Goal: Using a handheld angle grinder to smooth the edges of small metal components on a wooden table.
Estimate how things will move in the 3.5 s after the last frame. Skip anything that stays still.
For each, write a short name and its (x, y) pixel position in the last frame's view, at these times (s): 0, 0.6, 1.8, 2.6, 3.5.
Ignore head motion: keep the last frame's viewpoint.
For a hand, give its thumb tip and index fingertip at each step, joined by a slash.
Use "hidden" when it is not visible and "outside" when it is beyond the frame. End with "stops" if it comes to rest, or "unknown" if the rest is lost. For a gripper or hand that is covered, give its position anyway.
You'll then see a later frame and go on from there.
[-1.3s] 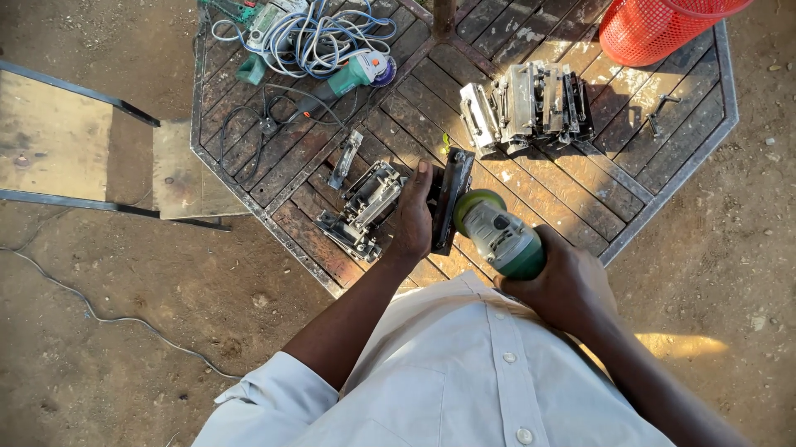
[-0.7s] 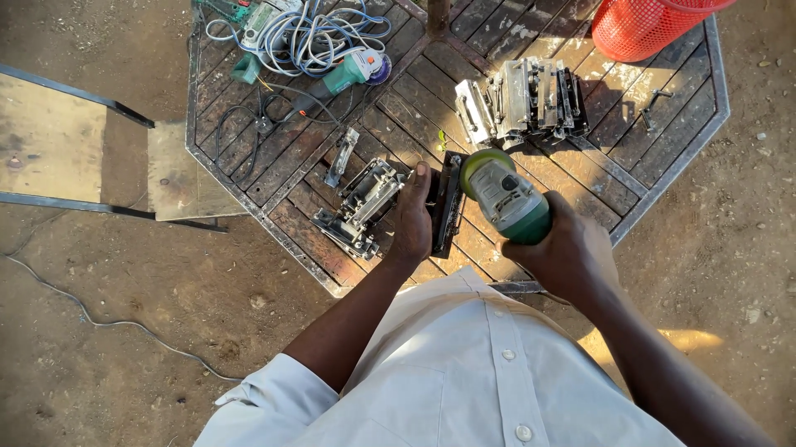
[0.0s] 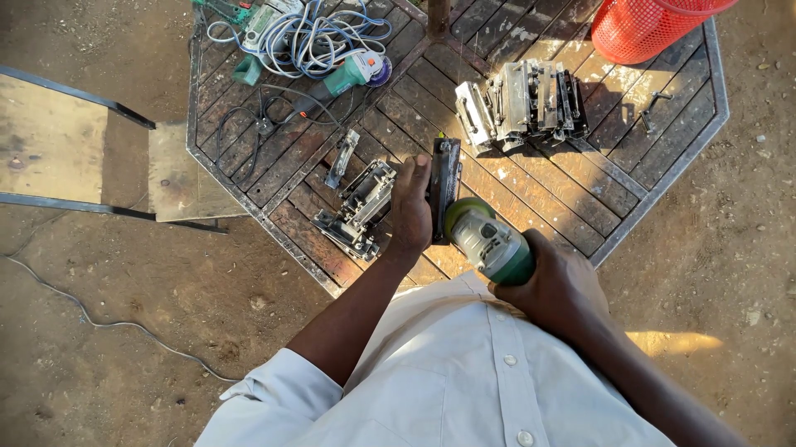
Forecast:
green and silver angle grinder with yellow-green disc: (490, 245) (497, 246) (506, 249) (507, 245) (518, 232)
dark rectangular metal component: (444, 190) (440, 168) (448, 170) (429, 168) (416, 180)
left hand: (426, 155)/(442, 160) (433, 142)/(416, 149) (438, 146)/(424, 150) (409, 146)/(394, 150) (426, 152)/(414, 152)
right hand: (491, 289)/(519, 246) (497, 294)/(526, 251) (501, 296)/(525, 255) (502, 290)/(529, 255) (508, 280)/(537, 244)

